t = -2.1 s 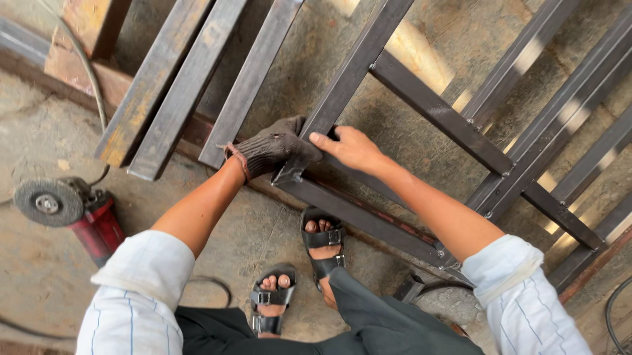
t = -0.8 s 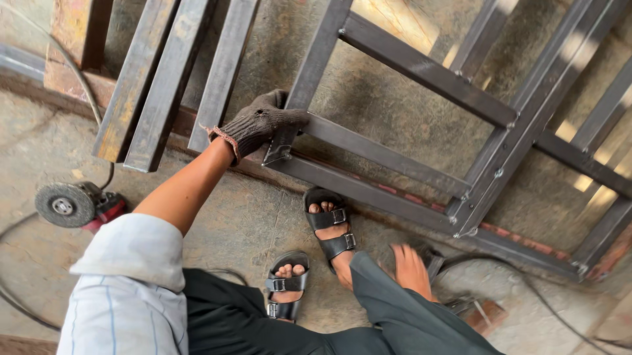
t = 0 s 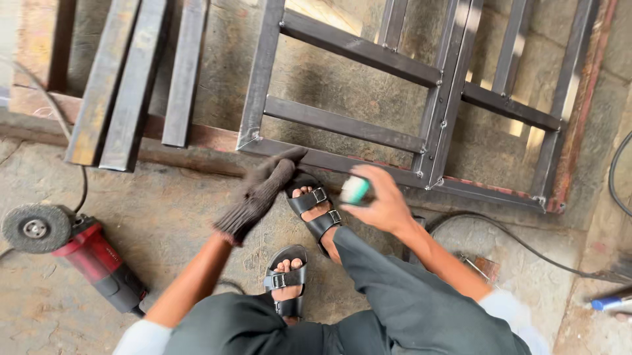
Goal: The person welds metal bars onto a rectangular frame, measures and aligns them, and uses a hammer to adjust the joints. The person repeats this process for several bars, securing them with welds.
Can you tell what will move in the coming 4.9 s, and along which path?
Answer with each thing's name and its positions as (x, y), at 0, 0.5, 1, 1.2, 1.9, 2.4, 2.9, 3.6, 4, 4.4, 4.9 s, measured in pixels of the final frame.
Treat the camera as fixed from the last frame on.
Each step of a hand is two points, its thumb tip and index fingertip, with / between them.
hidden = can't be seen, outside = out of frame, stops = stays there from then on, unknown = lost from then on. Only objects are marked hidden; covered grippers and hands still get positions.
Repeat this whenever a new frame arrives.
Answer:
short steel crossbar tube: (344, 124) (344, 124) (344, 124) (344, 124) (331, 126) (334, 125) (336, 132) (336, 132) (345, 134) stops
white and green tape measure: (355, 190) (257, 231) (257, 246) (269, 256) (275, 238) (277, 231) (270, 234) (240, 229) stops
dark square steel tube offcut: (413, 242) (413, 242) (413, 242) (413, 242) (413, 242) (413, 242) (413, 242) (408, 268) (411, 228) (429, 165) (421, 166)
left hand: (290, 164)/(302, 151) (262, 227)/(258, 178) (253, 216)/(267, 224) (262, 227)/(272, 232) (264, 212)/(269, 212) (268, 206)/(267, 201) (260, 204)/(267, 205) (248, 169)/(232, 124) (248, 132)/(268, 72) (258, 132)/(263, 110) (264, 133)/(262, 113)
right hand: (348, 210)/(357, 174) (278, 223)/(263, 203) (313, 127)/(316, 118) (333, 132)/(336, 125) (334, 127)/(338, 120) (326, 139)/(324, 121) (339, 151)/(340, 133) (393, 268)/(416, 273) (401, 250)/(419, 236) (381, 179)/(393, 158) (365, 178)/(381, 157)

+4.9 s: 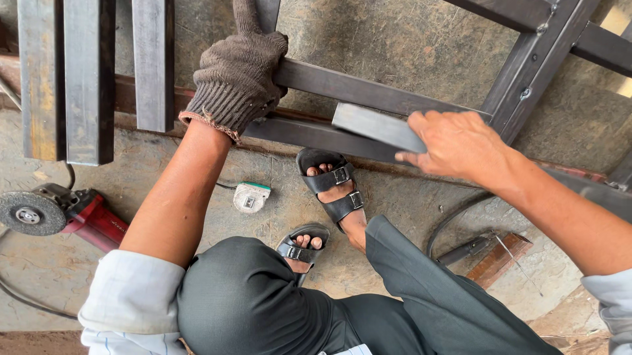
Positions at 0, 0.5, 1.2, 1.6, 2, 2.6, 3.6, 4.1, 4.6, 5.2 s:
dark square steel tube offcut: (479, 158) (460, 177) (456, 140) (443, 155) (437, 168) (439, 138) outside outside stops
left hand: (275, 89)/(273, 61) (277, 86)/(273, 57) (281, 88)/(277, 54) (271, 66)/(244, 8) (273, 56)/(263, 45) (270, 52)/(265, 44) (272, 54)/(271, 49) (272, 52)/(272, 39) (273, 52)/(271, 42) (329, 105)/(294, 89)
right hand: (399, 157)/(426, 130) (384, 195)/(392, 158) (390, 157)/(406, 117) (382, 171)/(395, 136) (373, 184)/(385, 147) (371, 156)/(396, 125) outside (338, 93)/(331, 58) (343, 94)/(340, 67) (360, 89)/(341, 49)

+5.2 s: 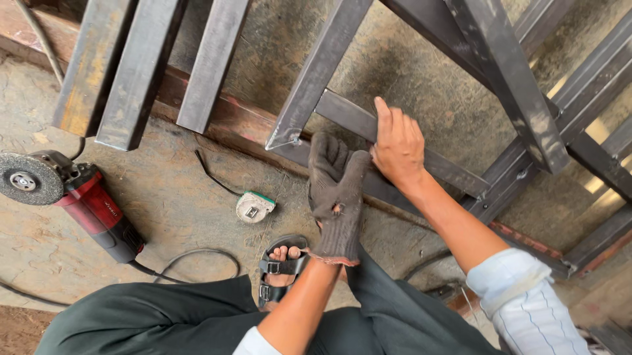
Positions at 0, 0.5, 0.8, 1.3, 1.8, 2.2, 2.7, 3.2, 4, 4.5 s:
left hand: (364, 152)/(331, 125) (319, 87)/(329, 85) (323, 90)/(336, 85) (331, 89)/(338, 91) (345, 83)/(354, 83) (347, 85)/(356, 92) (340, 83)/(344, 77) (340, 56)/(348, 67) (336, 67)/(344, 82) (345, 187)/(313, 154)
right hand: (382, 135)/(378, 99) (382, 138)/(379, 117) (381, 140)/(380, 120) (380, 138)/(382, 120) (386, 137)/(385, 115) (385, 134)/(385, 113) (384, 120)/(385, 98) (377, 125)/(381, 105) (374, 125)/(378, 104) (378, 130)/(382, 95)

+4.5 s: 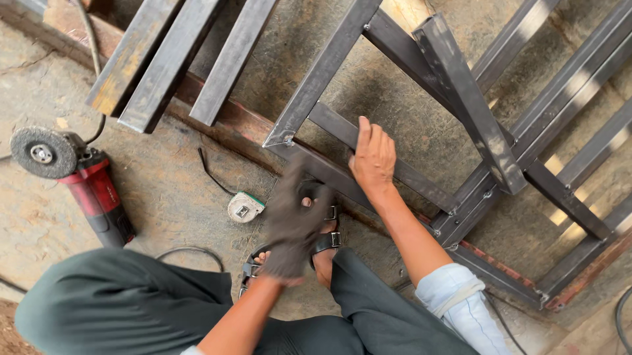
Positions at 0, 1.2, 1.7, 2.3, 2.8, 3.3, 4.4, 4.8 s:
white and green tape measure: (244, 208) (270, 263) (262, 245) (264, 245) (266, 244) (269, 242) (282, 192) (282, 192)
left hand: (327, 188)/(301, 157) (288, 237)/(285, 243) (269, 218)/(267, 219) (270, 215)/(262, 216) (272, 214)/(266, 215) (271, 215)/(267, 223) (346, 138)/(362, 146) (351, 120)/(348, 118)
right hand: (362, 149)/(365, 118) (354, 162)/(350, 158) (368, 149)/(374, 139) (350, 160)/(363, 134) (351, 160)/(362, 134) (351, 160)/(363, 133) (389, 200)/(413, 179) (417, 299)/(435, 303)

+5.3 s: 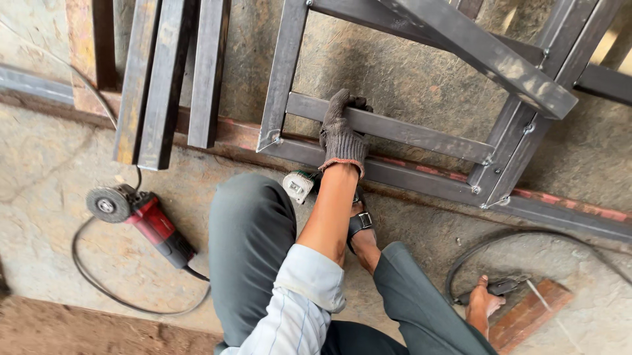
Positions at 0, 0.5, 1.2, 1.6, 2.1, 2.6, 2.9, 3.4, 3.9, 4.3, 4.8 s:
short steel crossbar tube: (390, 128) (388, 128) (391, 121) (389, 117) (396, 120) stops
welding electrode holder with rod: (491, 289) (621, 322) (352, 178) (339, 161) (346, 171) (343, 170) (340, 171) (347, 177) (343, 182) stops
left hand: (344, 91)/(350, 99) (348, 93)/(359, 103) (370, 103)/(377, 111) (376, 97)/(384, 104) (375, 98)/(384, 105) (379, 98)/(389, 104) stops
right hand: (484, 262)/(509, 295) (621, 290)/outside (360, 202)/(390, 159) (357, 184)/(390, 147) (359, 198)/(390, 158) (355, 199)/(387, 161) (353, 197)/(385, 160) (357, 204)/(376, 174) (355, 209)/(386, 171) (355, 215)/(383, 176) (355, 215)/(382, 176)

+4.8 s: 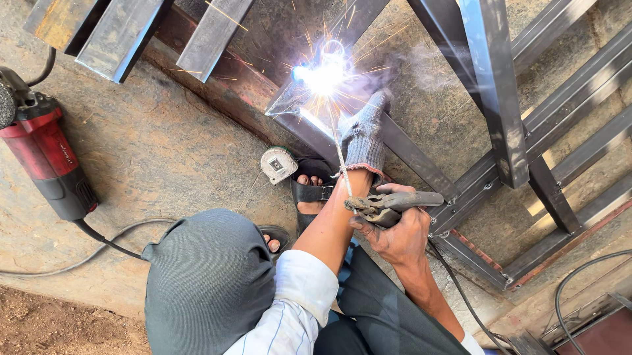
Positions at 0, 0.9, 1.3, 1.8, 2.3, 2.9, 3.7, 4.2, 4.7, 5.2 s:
short steel crossbar tube: (393, 137) (389, 134) (397, 144) (379, 137) (391, 141) (399, 146) stops
white and green tape measure: (278, 165) (278, 165) (278, 165) (278, 165) (278, 165) (296, 171) (323, 181) (415, 199) (453, 254) (386, 260)
dark square steel tube offcut: (494, 89) (494, 89) (494, 89) (494, 89) (494, 89) (494, 89) (494, 89) (494, 89) (494, 89) (465, 91)
welding electrode holder with rod: (390, 206) (459, 232) (434, 320) (365, 309) (381, 303) stops
left hand: (381, 104)/(383, 114) (369, 105)/(374, 110) (382, 119)/(380, 105) (378, 127)/(395, 110) (374, 147)/(405, 122) (287, 166)/(294, 145) (330, 182)/(326, 167) (444, 198)/(401, 196) outside/(614, 181) (452, 93)/(483, 67)
right hand: (349, 223)/(382, 192) (433, 220)/(463, 209) (449, 305)/(464, 319) (368, 288)/(368, 298) (386, 259)/(391, 262) (361, 228)/(373, 218) (314, 186)/(344, 152) (389, 198)/(441, 170) (396, 226)/(401, 210) (391, 247)/(389, 246)

